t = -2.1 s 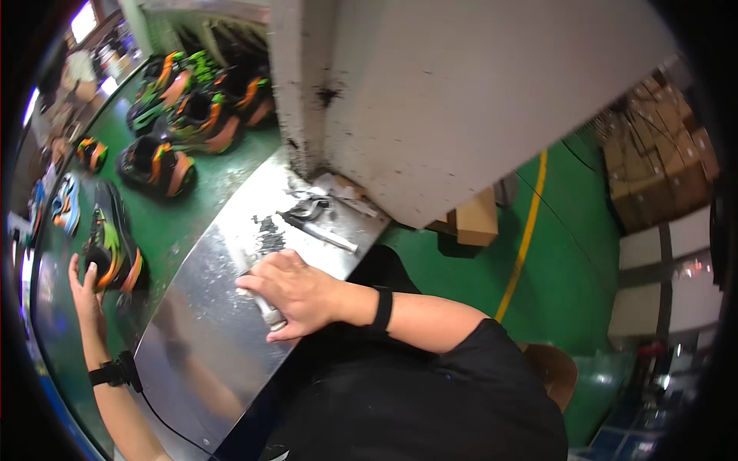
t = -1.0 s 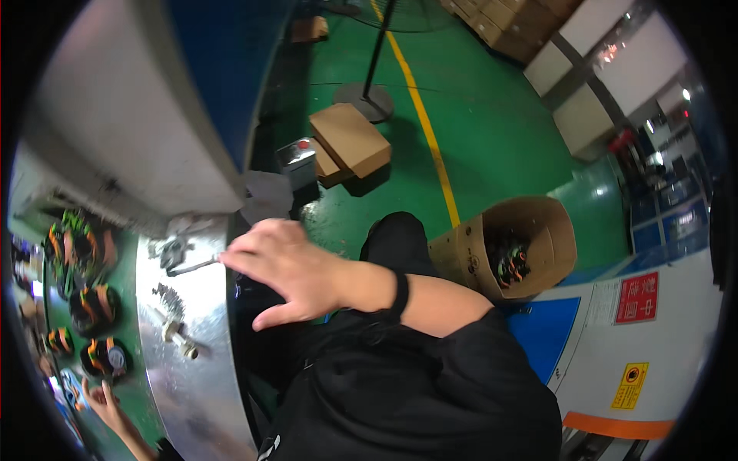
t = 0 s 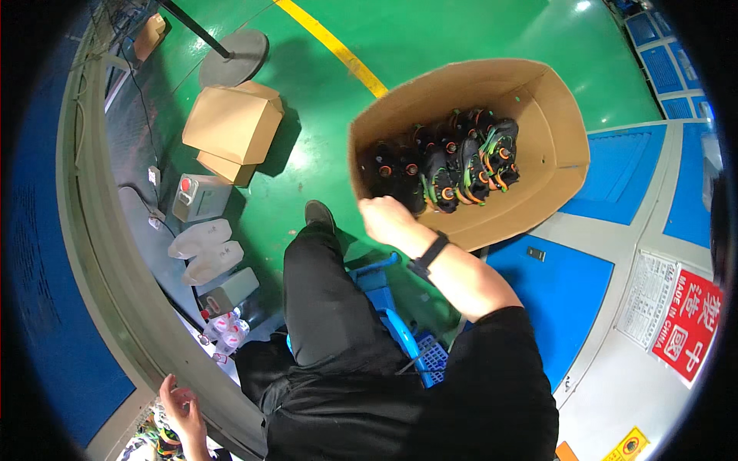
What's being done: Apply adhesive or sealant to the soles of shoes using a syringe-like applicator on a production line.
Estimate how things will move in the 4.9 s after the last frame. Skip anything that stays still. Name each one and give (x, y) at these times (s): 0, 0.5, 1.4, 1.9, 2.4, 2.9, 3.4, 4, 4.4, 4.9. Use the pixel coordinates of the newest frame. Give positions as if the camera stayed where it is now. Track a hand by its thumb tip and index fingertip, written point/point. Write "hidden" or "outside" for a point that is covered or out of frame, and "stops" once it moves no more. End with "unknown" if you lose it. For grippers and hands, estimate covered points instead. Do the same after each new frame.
large white glue syringe: (204, 451) (204, 451) (204, 451) (204, 451) (204, 451) (204, 451) (204, 451) (206, 441) (202, 457) outside
large open cardboard box: (470, 156) (407, 157) stops
pair of black-green sneakers: (455, 175) (455, 175) (412, 169) (374, 145) outside outside outside outside outside outside
left hand: (191, 400)/(168, 376) (211, 415)/(196, 397) (210, 404)/(205, 392) (229, 446)/(208, 431) outside outside outside outside outside outside
right hand: (368, 219)/(369, 216) (424, 179)/(427, 187) (444, 190)/(430, 195) (433, 124)/(438, 122) unknown

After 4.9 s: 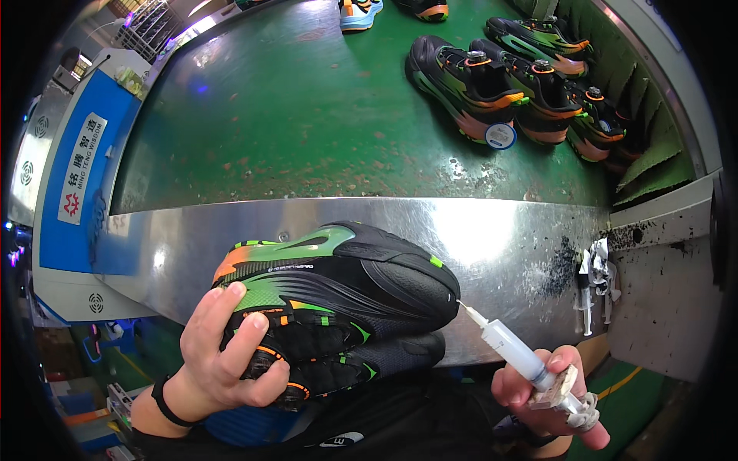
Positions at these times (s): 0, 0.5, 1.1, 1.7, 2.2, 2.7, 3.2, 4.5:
large white glue syringe: (528, 365) (510, 344) (519, 358) (506, 383) (572, 361) (566, 321) hidden hidden
pair of black-green sneakers: (337, 309) (336, 313) (335, 306) (334, 305) (349, 48) (453, 17) stops
left hand: (272, 348)/(284, 362) (273, 351)/(283, 367) (270, 354)/(279, 360) (266, 349)/(276, 358) (295, 74)/(272, 28) (347, 32)/outside (558, 372)/(584, 335) (537, 389)/(552, 378)
right hand: (588, 449)/(547, 366) (597, 424)/(530, 341) (589, 444)/(537, 359) outside/(519, 392) (514, 422)/(546, 327) (494, 329)/(554, 279) outside outside

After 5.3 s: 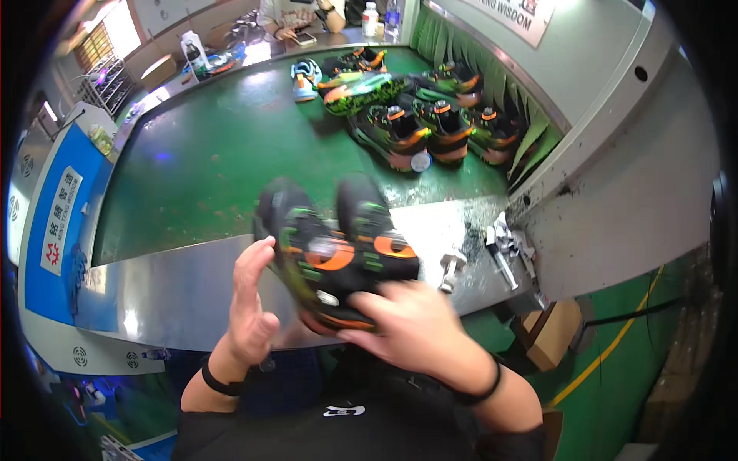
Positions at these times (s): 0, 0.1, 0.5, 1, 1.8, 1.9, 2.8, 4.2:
large white glue syringe: (453, 265) (453, 265) (453, 265) (465, 266) (466, 290) (461, 287) (445, 286) (485, 286)
pair of black-green sneakers: (334, 254) (301, 248) (301, 255) (313, 246) (330, 302) (331, 303) (328, 303) (341, 137)
left hand: (274, 320)/(271, 248) (268, 291)/(261, 240) (250, 273)/(272, 231) (301, 262)/(300, 220) (302, 331)/(322, 304) (302, 332)/(323, 305) (303, 337)/(321, 311) (313, 173)/(298, 134)
right hand: (353, 337)/(364, 304) (314, 345)/(300, 306) (439, 290)/(452, 254) (437, 305)/(454, 250) (498, 336)/(477, 301) (501, 332)/(472, 298) (518, 318)/(456, 291) (443, 333)/(463, 271)

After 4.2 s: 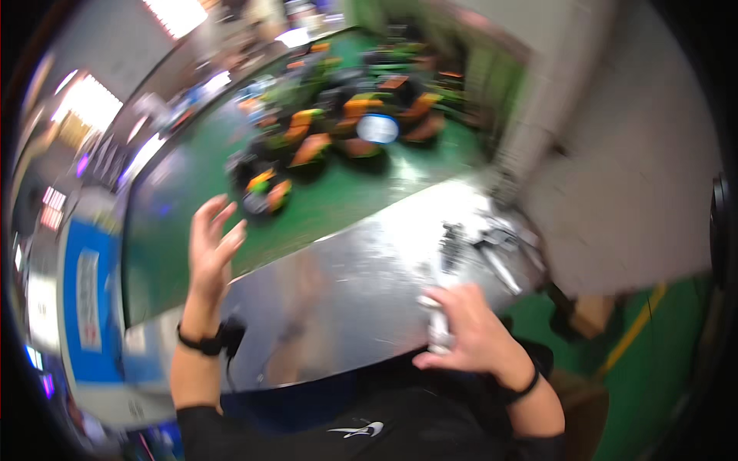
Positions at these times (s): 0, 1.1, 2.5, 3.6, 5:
large white glue syringe: (437, 317) hidden hidden (427, 289) (459, 314)
pair of black-green sneakers: hidden (530, 388) (448, 375) (295, 326) (284, 321)
left hand: (228, 237)/(213, 198) (450, 333)/(456, 320) (254, 423)/(190, 337) (260, 363)/(261, 322) (255, 362)/(269, 356)
right hand: (417, 361)/(424, 290) (528, 395)/(538, 391) (490, 407)/(463, 391) (421, 331)/(422, 269) (455, 375)/(461, 296)

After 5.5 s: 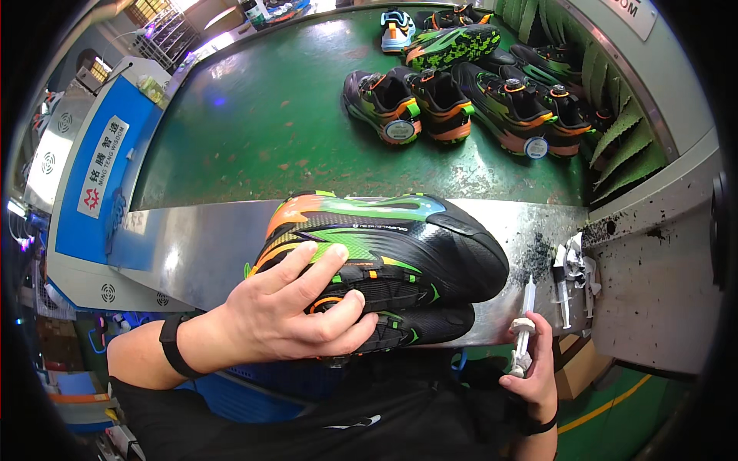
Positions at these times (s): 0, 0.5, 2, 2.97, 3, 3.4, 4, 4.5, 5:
large white glue syringe: (525, 328) (529, 334) (529, 336) (530, 338) (529, 337) (532, 339) (522, 326) (517, 276) (512, 280)
pair of black-green sneakers: (378, 271) (390, 276) (337, 259) (300, 172) (285, 157) (319, 107) (316, 116) (337, 113) (337, 113)
left hand: (340, 312)/(370, 320) (377, 331)/(410, 328) (288, 305)/(267, 264) (256, 198)/(243, 166) (251, 179)/(240, 148) (267, 115)/(265, 105) (292, 150)/(285, 132) (251, 141)/(249, 127) (393, 330)/(397, 332)
right hand: (496, 382)/(527, 313) (505, 378)/(539, 309) (501, 389)/(531, 318) (498, 393)/(533, 321) (498, 393)/(533, 321) (496, 397)/(534, 326) (479, 384)/(528, 317) (493, 324)/(523, 265) (540, 420)/(548, 403)

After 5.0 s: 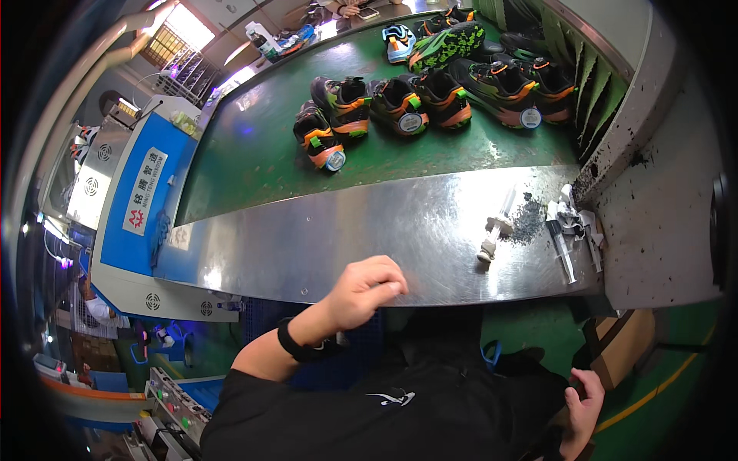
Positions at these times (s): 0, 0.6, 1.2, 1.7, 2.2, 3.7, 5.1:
large white glue syringe: (498, 228) (498, 228) (498, 228) (498, 228) (498, 228) (498, 228) (523, 265)
large open cardboard box: hidden (557, 449) outside outside outside hidden hidden
pair of black-green sneakers: hidden hidden (545, 450) (515, 448) (503, 441) (374, 280) (358, 240)
left hand: (394, 286)/(400, 290) (483, 347)/(480, 345) (503, 355)/(505, 350) (559, 360)/(568, 349) (547, 314)/(546, 310) (223, 288)/(256, 210) (294, 267)/(307, 244)
right hand: (565, 390)/(573, 372) (585, 444)/(583, 442) outside (512, 455)/(517, 455) (510, 436)/(506, 443) (391, 353)/(392, 342) (497, 321)/(530, 252)

